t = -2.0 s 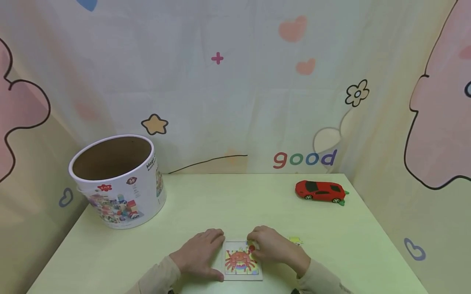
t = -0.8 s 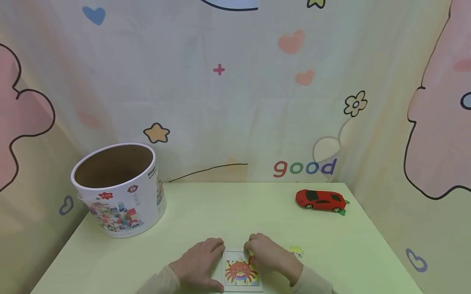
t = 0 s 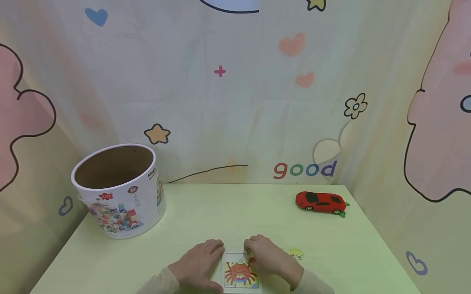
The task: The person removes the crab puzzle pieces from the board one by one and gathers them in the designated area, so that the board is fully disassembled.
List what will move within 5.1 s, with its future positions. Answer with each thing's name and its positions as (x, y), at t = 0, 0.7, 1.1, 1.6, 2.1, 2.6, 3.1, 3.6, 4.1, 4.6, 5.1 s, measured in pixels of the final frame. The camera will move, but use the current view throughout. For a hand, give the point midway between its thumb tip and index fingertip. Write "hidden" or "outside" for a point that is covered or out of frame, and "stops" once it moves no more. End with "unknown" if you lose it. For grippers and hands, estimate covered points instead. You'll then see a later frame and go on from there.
yellow puzzle piece with red crab claw: (251, 259) (252, 258) (252, 257) (257, 253) (266, 250) (272, 248) (280, 249) (287, 248) (293, 247) (298, 248) (302, 249)
right hand: (249, 251) (250, 253) (250, 252) (253, 246) (262, 244) (267, 243) (274, 242) (280, 242) (287, 242) (290, 243) (294, 244)

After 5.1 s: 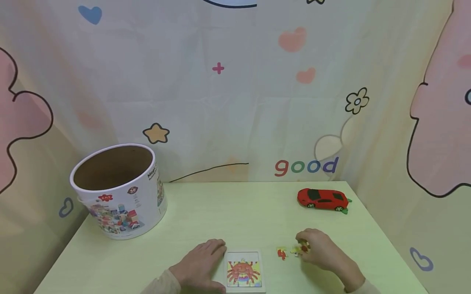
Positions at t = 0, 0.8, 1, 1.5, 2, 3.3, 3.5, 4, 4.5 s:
right hand: (297, 242) (301, 243) (301, 244) (304, 245) (307, 247) (305, 245) (297, 242) (279, 242) (264, 242)

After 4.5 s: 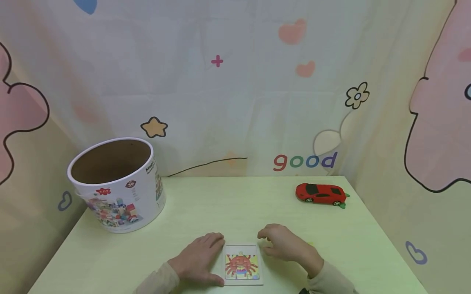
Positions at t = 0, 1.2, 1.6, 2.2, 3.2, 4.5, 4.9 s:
right hand: (262, 237) (237, 248) (235, 250) (234, 254) (232, 257) (230, 255) (232, 253)

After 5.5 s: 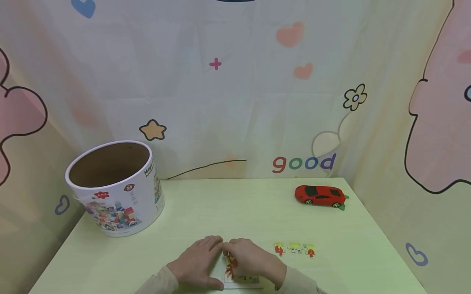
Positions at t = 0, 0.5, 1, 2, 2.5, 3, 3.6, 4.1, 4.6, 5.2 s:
puzzle piece with red crab legs: (231, 260) (237, 258) (245, 256) (257, 255) (264, 256) (269, 258) (277, 259) (282, 260) (284, 261) (284, 265)
right hand: (232, 255) (236, 255) (243, 252) (255, 250) (261, 251) (264, 251) (272, 254) (278, 257) (282, 259) (283, 262)

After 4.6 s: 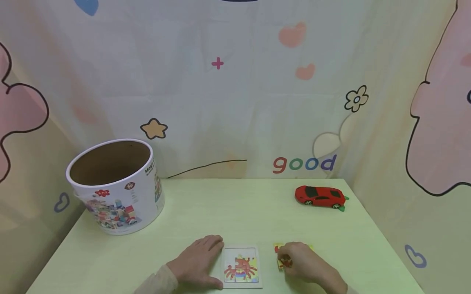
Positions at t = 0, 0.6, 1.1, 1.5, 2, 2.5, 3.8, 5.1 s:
right hand: (281, 259) (282, 262) (282, 263) (281, 264) (281, 263) (280, 262) (249, 252) (238, 256)

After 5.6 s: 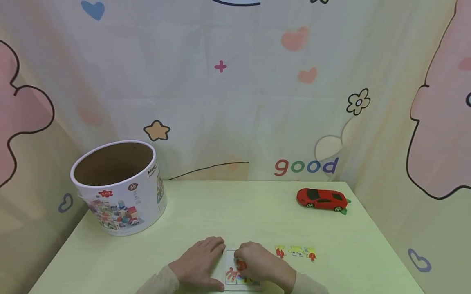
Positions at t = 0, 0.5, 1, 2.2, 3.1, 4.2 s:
puzzle piece with red crab face: (241, 265) (241, 265) (241, 265) (247, 263) (263, 257) (280, 257)
right hand: (239, 261) (240, 262) (240, 260) (245, 258) (259, 253) (274, 253)

